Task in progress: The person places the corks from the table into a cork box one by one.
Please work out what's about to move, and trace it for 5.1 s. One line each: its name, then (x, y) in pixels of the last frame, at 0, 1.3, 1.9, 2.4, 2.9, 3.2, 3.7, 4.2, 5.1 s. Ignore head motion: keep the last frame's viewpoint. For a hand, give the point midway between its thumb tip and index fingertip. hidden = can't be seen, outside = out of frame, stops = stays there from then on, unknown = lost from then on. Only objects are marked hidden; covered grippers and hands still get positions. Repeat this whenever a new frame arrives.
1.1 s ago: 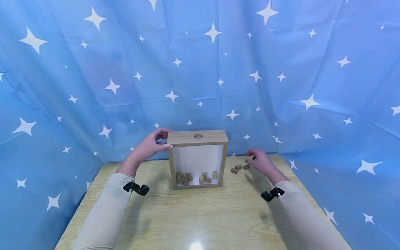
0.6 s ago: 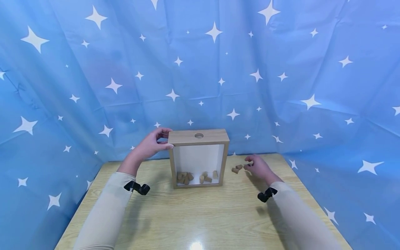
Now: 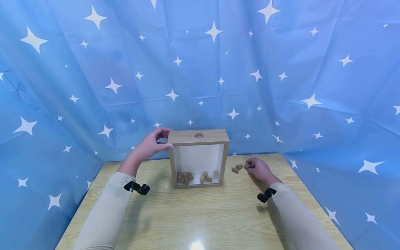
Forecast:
small tan cork: (247, 166) (245, 142) (236, 125) (227, 120) (215, 124) (205, 128) (200, 133) (180, 170) hidden
right hand: (251, 165) (248, 144) (241, 128) (230, 121) (217, 126) (209, 129) (204, 133) (206, 132) (245, 143)

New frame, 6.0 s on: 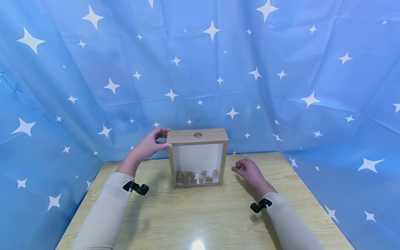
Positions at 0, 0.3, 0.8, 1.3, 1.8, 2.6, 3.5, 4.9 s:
small tan cork: (234, 169) (234, 169) (234, 170) (234, 162) (232, 153) (233, 132) (217, 127) (198, 173)
right hand: (240, 167) (240, 170) (240, 171) (240, 164) (237, 154) (238, 134) (224, 128) (204, 131)

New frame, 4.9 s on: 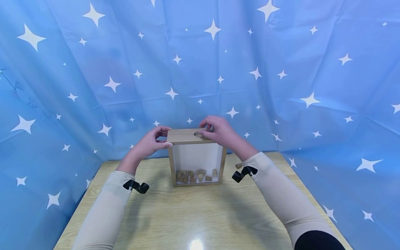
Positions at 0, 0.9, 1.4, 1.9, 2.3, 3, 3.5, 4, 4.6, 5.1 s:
small tan cork: (239, 165) (239, 165) (239, 165) (239, 165) (238, 164) (238, 165) (239, 158) (237, 150) (237, 143) (235, 134)
right hand: (205, 131) (243, 135) (245, 155) (243, 161) (242, 164) (242, 166) (242, 159) (242, 152) (242, 144) (241, 136)

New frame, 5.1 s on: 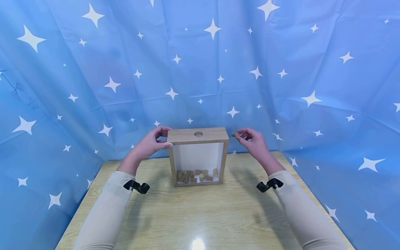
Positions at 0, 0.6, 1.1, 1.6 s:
small tan cork: (236, 134) (232, 126) (217, 125) (199, 131)
right hand: (241, 136) (239, 128) (223, 127) (207, 130)

